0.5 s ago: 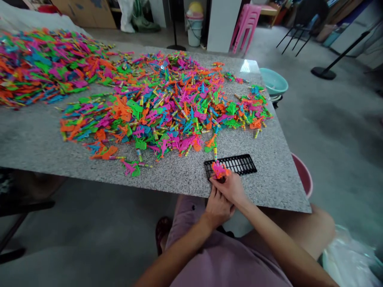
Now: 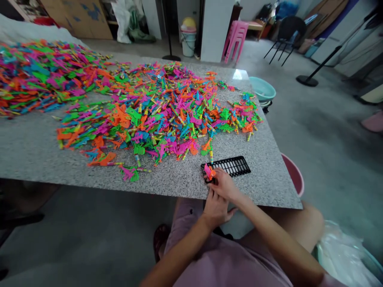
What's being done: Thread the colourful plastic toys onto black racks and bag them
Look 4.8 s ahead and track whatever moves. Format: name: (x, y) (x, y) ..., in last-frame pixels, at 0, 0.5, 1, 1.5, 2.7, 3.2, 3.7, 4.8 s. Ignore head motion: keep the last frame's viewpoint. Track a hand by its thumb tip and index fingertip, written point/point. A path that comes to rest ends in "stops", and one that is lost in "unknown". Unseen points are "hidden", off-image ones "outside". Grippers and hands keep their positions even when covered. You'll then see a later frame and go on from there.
black plastic rack: (226, 169) (226, 169) (226, 169) (223, 170) (231, 175) (235, 174) stops
green and orange toy gun: (207, 147) (224, 152) (204, 165) (205, 162) (205, 168) (205, 169) (205, 168) (203, 164)
orange toy gun: (249, 127) (249, 127) (249, 127) (249, 127) (249, 127) (225, 182) (215, 181) (206, 179)
left hand: (235, 210)/(230, 189) (232, 210)/(229, 185) (232, 209)/(229, 186) (211, 178)/(207, 175) (209, 172)/(209, 167) (210, 175)/(211, 167) (210, 174)/(211, 166) (213, 172)/(206, 164)
right hand: (211, 181)/(208, 178) (212, 158)/(214, 158) (206, 164)/(202, 160) (243, 172)/(243, 162) (251, 129)/(253, 131) (215, 190)/(216, 189) (210, 189)/(211, 186) (241, 141)/(242, 142)

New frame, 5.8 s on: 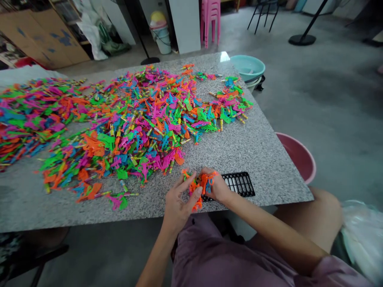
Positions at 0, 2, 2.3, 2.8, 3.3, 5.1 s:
orange and blue toy gun: (206, 182) (194, 197) (196, 196) hidden hidden hidden
blue and green toy gun: hidden (228, 116) (223, 182) (211, 195) (199, 191) (200, 195)
left hand: (200, 189)/(197, 173) (203, 201)/(203, 200) (204, 206)/(202, 206) (205, 206)/(202, 206) (206, 204)/(207, 192) (204, 209)/(205, 198)
right hand: (201, 185)/(199, 182) (222, 135)/(223, 135) (213, 197)/(211, 196) (209, 204)/(209, 204) (204, 205)/(201, 202) (200, 183)/(199, 182)

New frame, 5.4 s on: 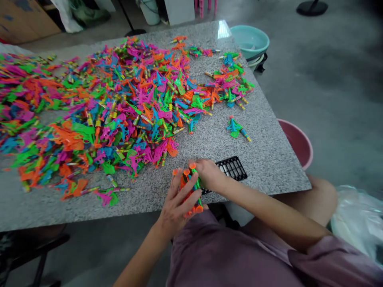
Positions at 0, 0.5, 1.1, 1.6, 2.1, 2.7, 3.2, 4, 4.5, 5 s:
green and blue toy gun: (236, 128) (237, 130) (213, 205) (212, 187) (197, 191) (192, 190) (195, 190) (195, 189) hidden hidden
bright green toy gun: hidden hidden hidden hidden hidden (209, 117) (217, 136) (203, 177) (196, 182) (199, 186)
pink and blue toy gun: hidden hidden hidden hidden hidden (193, 120) (193, 120) (193, 120) (193, 120) (199, 143)
right hand: (195, 177)/(190, 170) (241, 138)/(243, 132) (208, 198)/(208, 195) (203, 195)/(204, 192) (210, 200)/(200, 191) (213, 132)/(212, 132) (222, 128)/(217, 130) (199, 178)/(195, 175) (199, 158)/(190, 156) (205, 147)/(200, 146)

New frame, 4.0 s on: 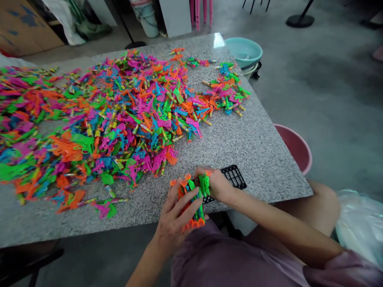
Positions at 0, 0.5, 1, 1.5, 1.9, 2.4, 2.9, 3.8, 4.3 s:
bright green toy gun: (204, 184) (197, 190) (199, 194) (198, 189) stops
pink and blue toy gun: (193, 127) (193, 127) (199, 150) (200, 152) (197, 151) (216, 188) (206, 202) stops
orange toy gun with blue trigger: hidden hidden (218, 138) (218, 138) (218, 138) (218, 138) (218, 138) (225, 151) hidden
left hand: (201, 215)/(202, 201) (198, 215)/(203, 201) (199, 217)/(202, 202) (201, 215)/(203, 202) (201, 213)/(203, 202) (202, 213)/(204, 202) (208, 213)/(211, 199) stops
right hand: (200, 186)/(195, 182) (199, 165)/(190, 163) (205, 154)/(200, 153) (220, 143)/(216, 143) (204, 151)/(204, 153) (209, 203)/(211, 202) (216, 178)/(211, 171) (226, 156)/(233, 143) unknown

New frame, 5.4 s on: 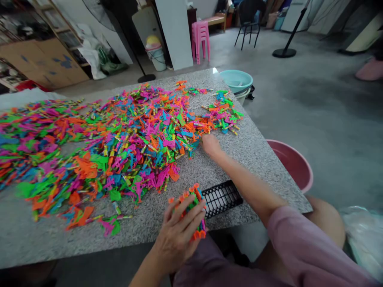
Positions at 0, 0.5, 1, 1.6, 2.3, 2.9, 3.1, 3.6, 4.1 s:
orange toy gun with blue grip: (197, 143) (232, 189) (211, 214) (202, 207) (204, 207) hidden hidden hidden hidden
green and light blue toy gun: (195, 149) (195, 149) (195, 149) (197, 150) (228, 168) (206, 197) (203, 199) stops
left hand: (201, 229)/(208, 214) (203, 228)/(211, 220) (207, 228)/(215, 213) (211, 233)/(212, 214) (209, 233)/(211, 215) (210, 233)/(214, 213) (218, 242)/(219, 212) (212, 226)/(211, 212) (213, 226)/(211, 215)
right hand: (204, 144)/(204, 142) (221, 199)/(225, 197) (211, 221)/(206, 213) (195, 164)/(193, 166) (223, 174)/(220, 175) (202, 194)/(202, 196) (202, 193)/(202, 195) (205, 146)/(204, 139) unknown

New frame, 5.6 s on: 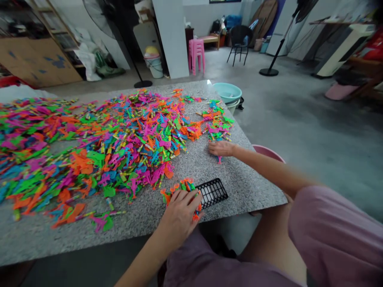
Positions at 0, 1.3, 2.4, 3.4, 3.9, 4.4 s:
magenta and blue toy gun: (219, 155) (196, 185) hidden hidden hidden hidden
pink and green toy gun: hidden hidden (217, 167) (198, 187) stops
left hand: (202, 210)/(204, 197) (198, 207)/(205, 194) (222, 174)/(220, 175) (202, 205)/(205, 198) (196, 200)/(207, 187) (193, 200)/(206, 190)
right hand: (217, 147)/(215, 148) (198, 174)/(195, 168) (222, 182)/(216, 179) (203, 206)/(201, 202) unknown

